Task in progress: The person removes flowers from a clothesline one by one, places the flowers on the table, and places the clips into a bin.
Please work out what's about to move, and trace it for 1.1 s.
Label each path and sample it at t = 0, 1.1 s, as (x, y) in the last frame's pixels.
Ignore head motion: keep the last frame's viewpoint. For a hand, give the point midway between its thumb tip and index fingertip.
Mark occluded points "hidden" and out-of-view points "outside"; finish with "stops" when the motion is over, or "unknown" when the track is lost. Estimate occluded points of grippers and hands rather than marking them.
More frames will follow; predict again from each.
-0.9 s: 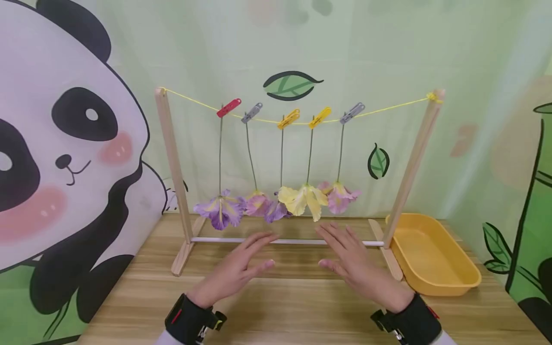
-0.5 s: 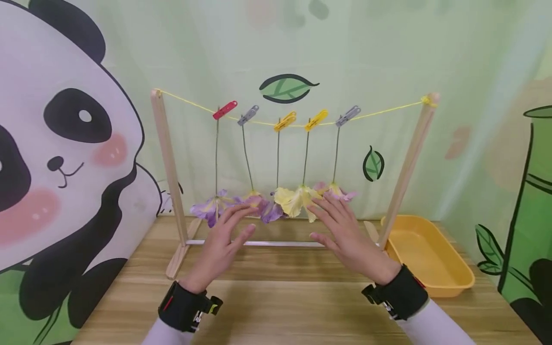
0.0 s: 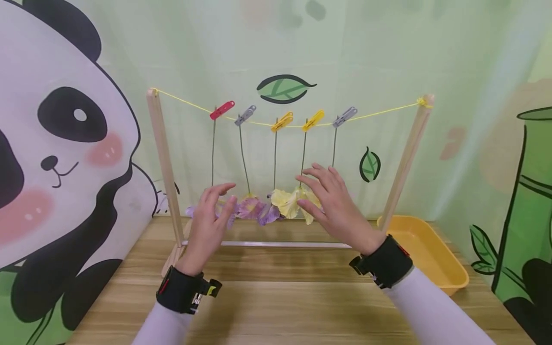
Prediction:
left hand: (235, 190) (216, 157)
right hand: (293, 190) (251, 106)

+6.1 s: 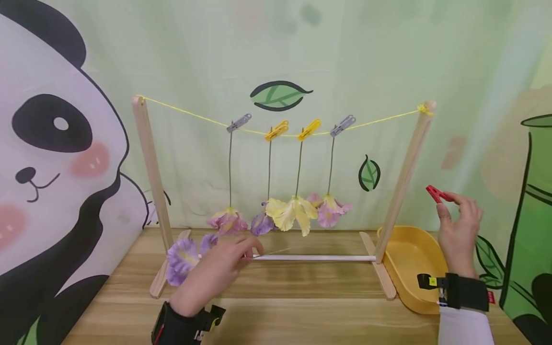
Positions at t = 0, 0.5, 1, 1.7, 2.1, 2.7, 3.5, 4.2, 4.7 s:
red clothespin: (436, 194) (418, 214) (414, 224) (409, 253) (414, 264) (414, 264) hidden hidden hidden
light purple flower: (186, 257) (189, 282) (207, 287) (208, 291) stops
left hand: (256, 251) (263, 272) (269, 285) (268, 292) (270, 283) (268, 246) (251, 215) (248, 201) (236, 176)
right hand: (425, 197) (411, 213) (402, 222) (398, 246) (397, 237) (398, 209) (346, 208) (326, 168) (287, 136)

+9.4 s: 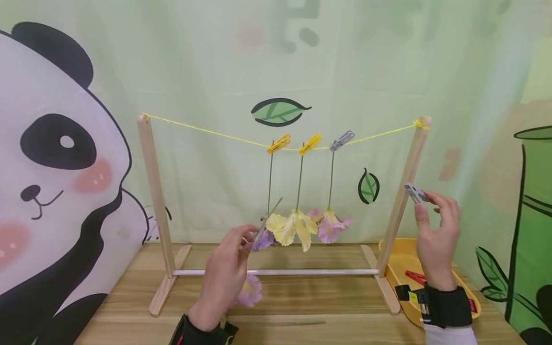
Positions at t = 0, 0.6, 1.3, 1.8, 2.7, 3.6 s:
gray clothespin: (416, 194) (437, 203) (418, 247) (410, 270) (408, 265) hidden
pink flower: (248, 290) (215, 296) (214, 310) (215, 312) (208, 305) (208, 305)
left hand: (254, 232) (285, 266) (289, 299) (288, 303) (289, 257) (267, 223)
right hand: (405, 195) (425, 203) (406, 242) (400, 260) (377, 227) (340, 196)

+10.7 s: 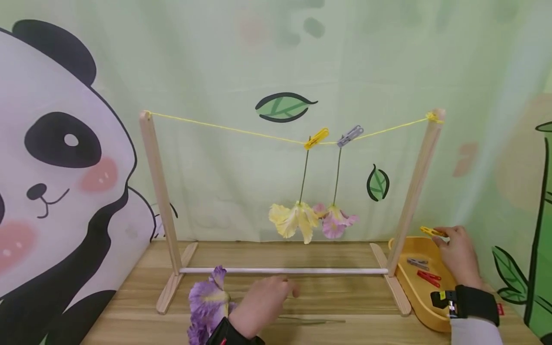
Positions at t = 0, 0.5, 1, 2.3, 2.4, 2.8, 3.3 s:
yellow clothespin: (432, 232) (422, 265) (419, 282) stops
dark purple flower: (210, 298) (217, 292) (226, 278) (226, 278) (226, 278) (226, 278) hidden
left hand: (285, 288) (282, 293) (280, 294) (299, 253) (299, 245) (300, 215) (288, 183)
right hand: (419, 230) (412, 254) (410, 254) (393, 215) (392, 211) (381, 183) (349, 141)

